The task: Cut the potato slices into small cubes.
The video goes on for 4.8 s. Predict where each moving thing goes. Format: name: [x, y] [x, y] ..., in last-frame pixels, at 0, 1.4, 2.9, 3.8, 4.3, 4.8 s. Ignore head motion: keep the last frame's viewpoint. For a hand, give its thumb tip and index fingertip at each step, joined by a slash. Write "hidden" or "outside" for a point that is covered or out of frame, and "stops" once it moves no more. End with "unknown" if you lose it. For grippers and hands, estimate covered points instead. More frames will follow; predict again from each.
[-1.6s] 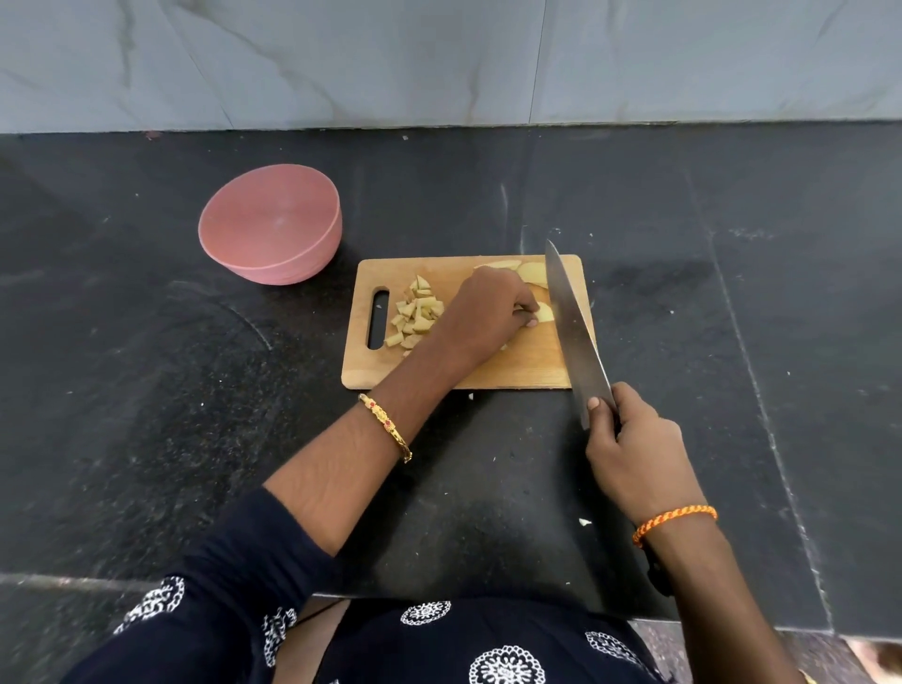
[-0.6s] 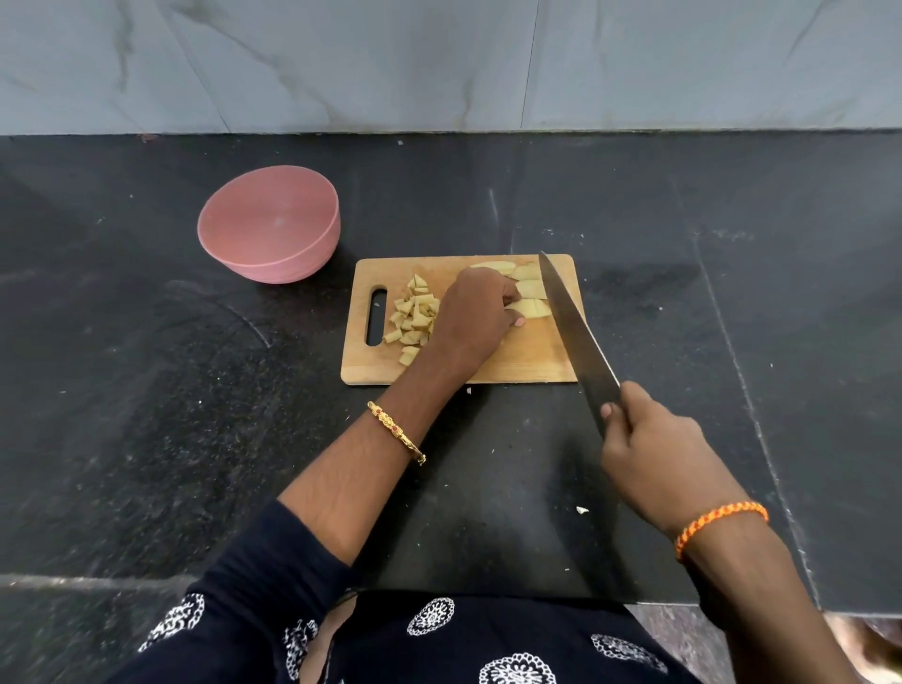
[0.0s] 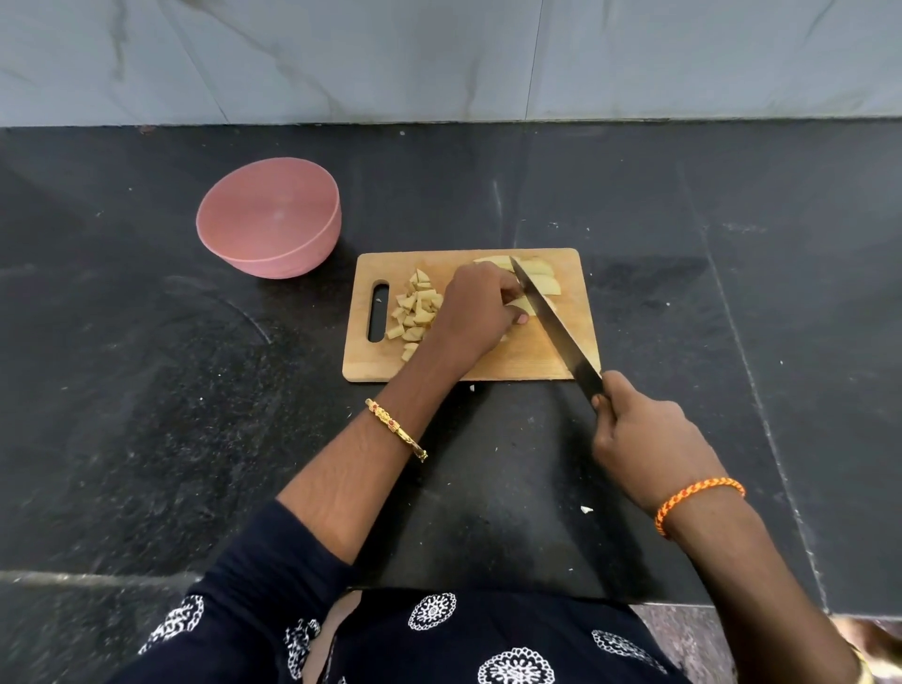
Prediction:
large kitchen knife: [578, 364] [559, 353] [585, 372] [606, 377] [609, 348] [599, 349]
left hand: [526, 309]/[520, 282] [517, 308]/[512, 286] [503, 299]/[500, 275] [507, 262]/[531, 230] [547, 275]/[551, 257] [547, 257]/[543, 253]
right hand: [596, 393]/[594, 399] [576, 384]/[576, 387] [598, 404]/[594, 411] [604, 387]/[600, 400] [604, 355]/[599, 374] [601, 357]/[597, 373]

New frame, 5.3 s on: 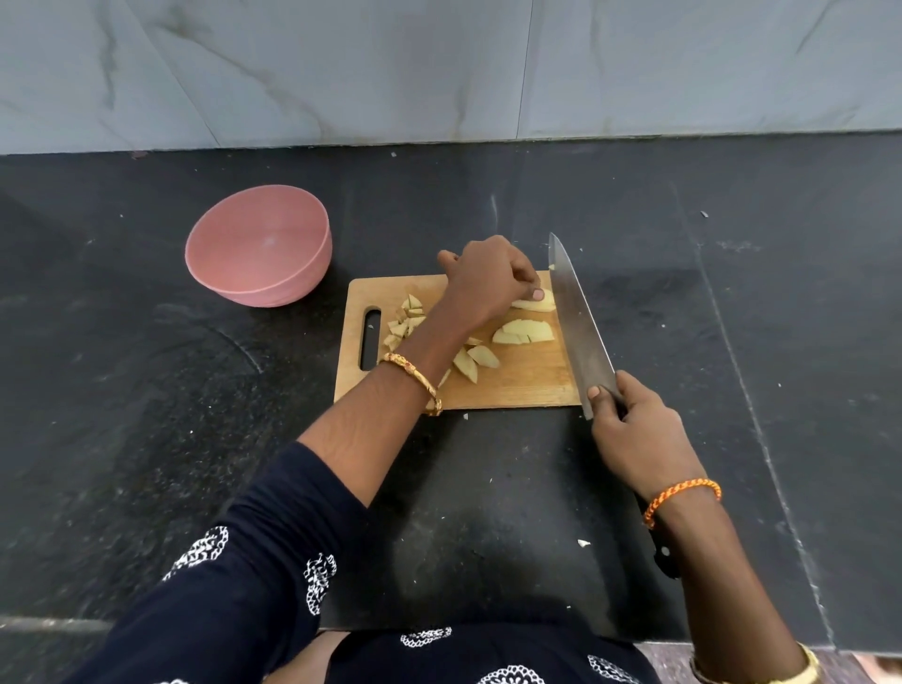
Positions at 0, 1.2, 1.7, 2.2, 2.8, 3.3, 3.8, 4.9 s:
large kitchen knife: [595, 374] [578, 353] [583, 357] [569, 343] [604, 375] [571, 362] [568, 370] [576, 376]
stack of potato slices: [537, 296] [536, 299] [535, 300] [527, 303] [518, 302] [515, 300] [512, 293] [491, 292]
left hand: [545, 280]/[540, 276] [534, 288]/[532, 292] [529, 287]/[531, 288] [518, 282]/[527, 285] [514, 296]/[519, 288] [515, 298]/[515, 296] [514, 292]/[512, 281] [492, 289]/[486, 273]
right hand: [595, 383]/[594, 403] [585, 387]/[583, 387] [589, 380]/[592, 398] [576, 367]/[577, 373] [615, 404]/[610, 417] [581, 389]/[577, 396] [586, 408]/[580, 408] [602, 409]/[589, 411]

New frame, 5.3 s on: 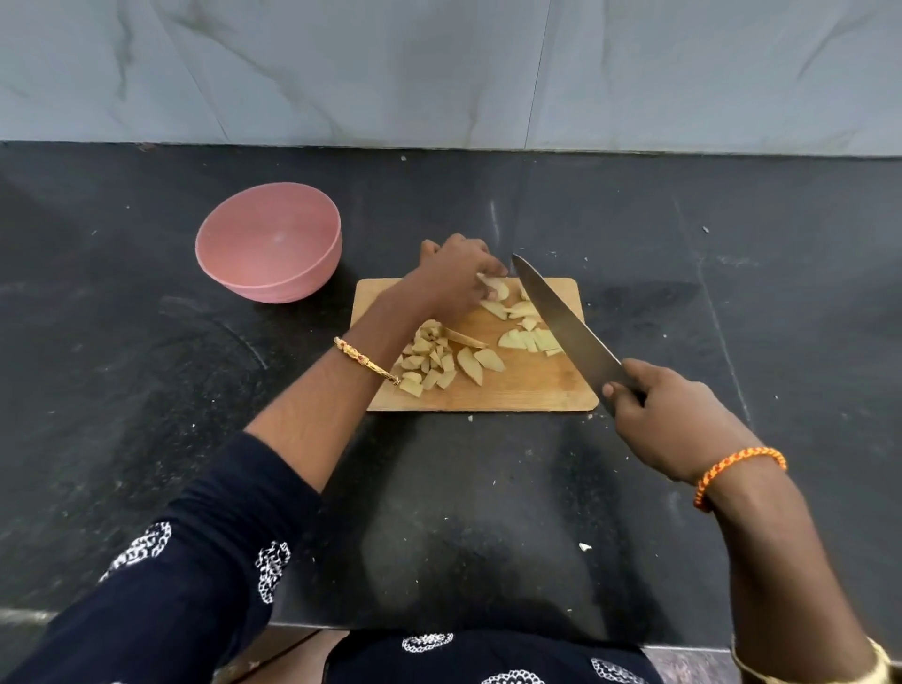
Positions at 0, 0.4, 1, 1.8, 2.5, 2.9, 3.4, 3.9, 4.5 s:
large kitchen knife: [595, 361] [597, 359] [559, 358] [532, 357] [527, 351] [523, 353] [526, 358] [522, 364] [576, 350]
stack of potato slices: [495, 288] [507, 301] [500, 303] [489, 303] [480, 302] [479, 306] [472, 306] [469, 305] hidden
left hand: [491, 282]/[507, 269] [504, 298]/[510, 288] [493, 300]/[496, 291] [480, 307]/[483, 294] [468, 306]/[476, 297] [466, 303]/[475, 298] [461, 301]/[458, 275] [460, 294]/[443, 266] [505, 287]/[503, 277]
right hand: [609, 383]/[602, 400] [606, 383]/[602, 400] [565, 381]/[561, 394] [541, 385]/[541, 389] [536, 373]/[534, 382] [534, 388]/[528, 376] [538, 381]/[540, 389] [536, 399]/[531, 388] [586, 370]/[578, 377]

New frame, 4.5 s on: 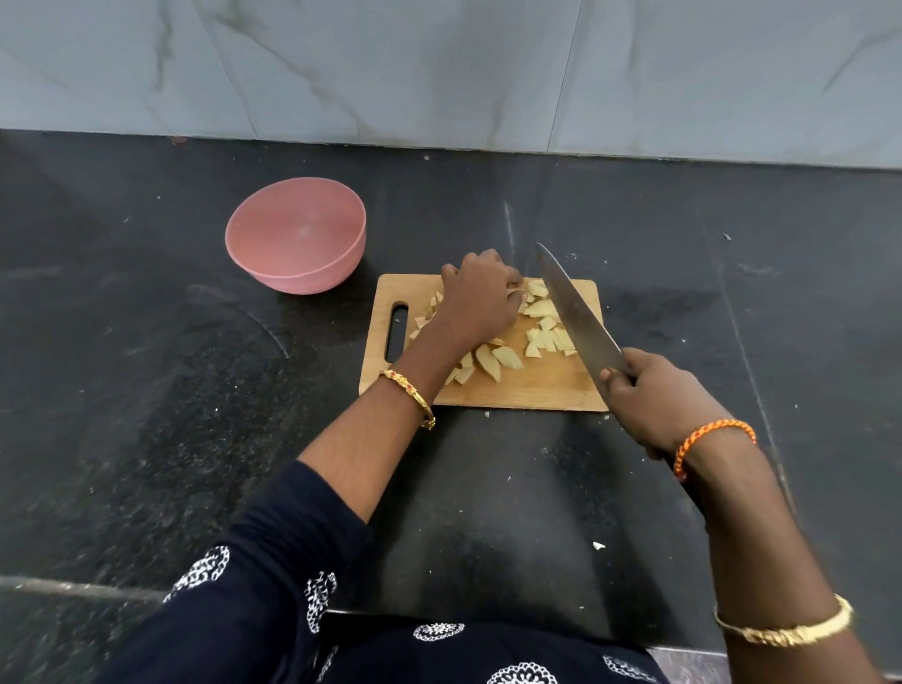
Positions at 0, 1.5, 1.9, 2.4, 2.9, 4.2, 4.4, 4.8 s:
large kitchen knife: [596, 350] [571, 357] [575, 361] [626, 356] [596, 347] [628, 382] [624, 388] [628, 380]
left hand: [525, 286]/[523, 277] [502, 289]/[500, 291] [498, 288]/[498, 297] [504, 275]/[505, 267] [527, 276]/[526, 276] [528, 298]/[528, 285] [541, 311]/[536, 299] [538, 295]/[537, 292]
right hand: [605, 370]/[597, 377] [584, 379]/[578, 383] [599, 393]/[585, 387] [646, 382]/[641, 396] [608, 368]/[599, 373] [644, 408]/[629, 407] [642, 414]/[630, 421] [638, 402]/[632, 417]

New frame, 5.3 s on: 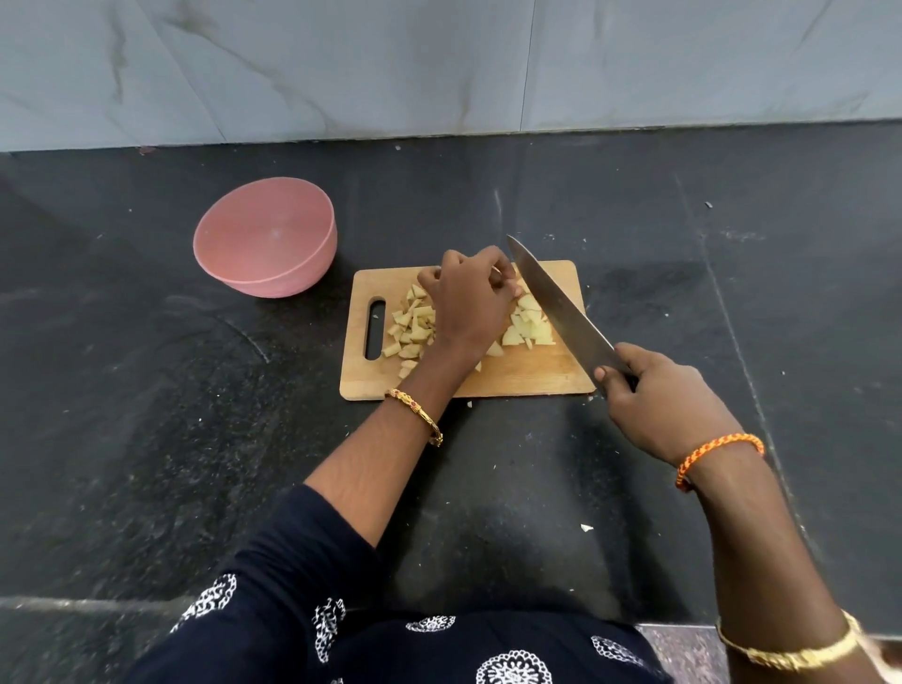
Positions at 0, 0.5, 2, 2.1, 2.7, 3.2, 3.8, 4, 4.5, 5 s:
large kitchen knife: [586, 343] [593, 341] [560, 406] [543, 408] [533, 422] [523, 409] [535, 430] [536, 408] [552, 413] [530, 416]
long potato wedge: [470, 328] [470, 328] [470, 328] [470, 328] [470, 328] [470, 328] [470, 328] [465, 326] [465, 320] [468, 351]
left hand: [520, 278]/[515, 269] [508, 273]/[510, 268] [485, 350]/[487, 331] [488, 349]/[486, 329] [477, 349]/[479, 338] [470, 348]/[471, 339] [443, 316]/[458, 308] [454, 323]/[466, 303] [473, 330]/[482, 310] [470, 360]/[492, 343]
right hand: [601, 364]/[593, 375] [612, 364]/[603, 369] [574, 436]/[579, 454] [559, 440]/[564, 455] [557, 459]/[558, 465] [535, 438]/[536, 441] [542, 455]/[541, 467] [542, 437]/[547, 458] [552, 435]/[552, 453] [532, 436]/[536, 463]

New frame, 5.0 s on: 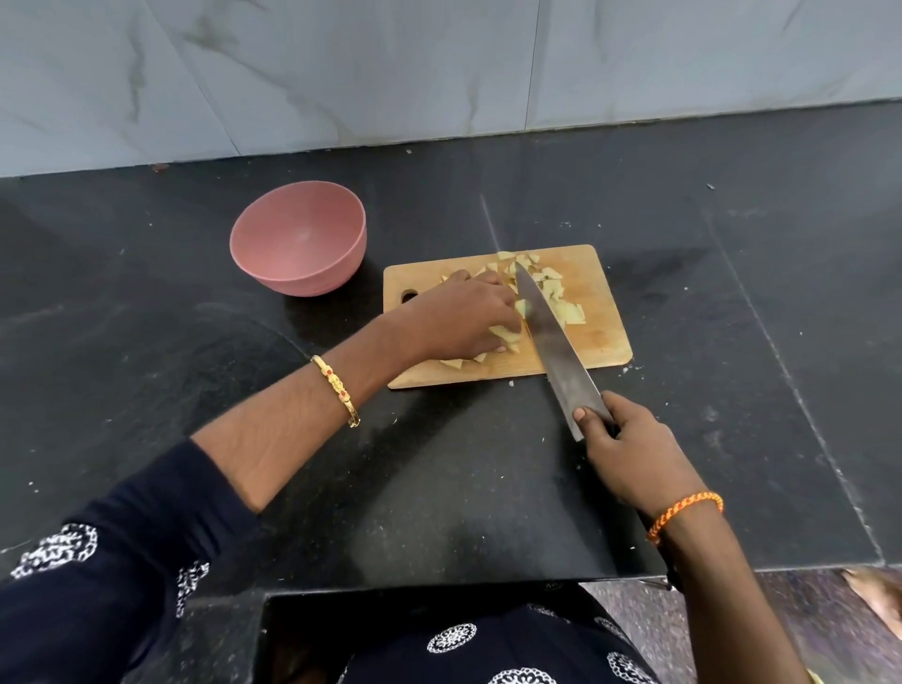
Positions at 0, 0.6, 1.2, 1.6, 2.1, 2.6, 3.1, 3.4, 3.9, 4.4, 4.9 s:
large kitchen knife: [575, 386] [582, 369] [587, 374] [605, 376] [564, 373] [566, 400] [554, 369] [555, 366] [566, 397] [545, 358] [544, 371]
left hand: [509, 341]/[527, 325] [523, 269]/[517, 261] [520, 247]/[529, 236] [508, 292]/[520, 282] [516, 317]/[517, 297] [514, 317]/[509, 294] [506, 315]/[503, 297] [510, 316]/[510, 297] [512, 315]/[502, 298] [500, 313]/[500, 299] [501, 312]/[501, 301]
right hand: [580, 406]/[586, 430] [587, 389]/[594, 413] [587, 395]/[586, 404] [603, 399]/[598, 414] [574, 399]/[572, 411] [578, 435]/[584, 450] [560, 393]/[558, 396] [563, 393]/[561, 392] [582, 431]/[585, 445] [553, 381]/[561, 393] [558, 407]/[559, 410]

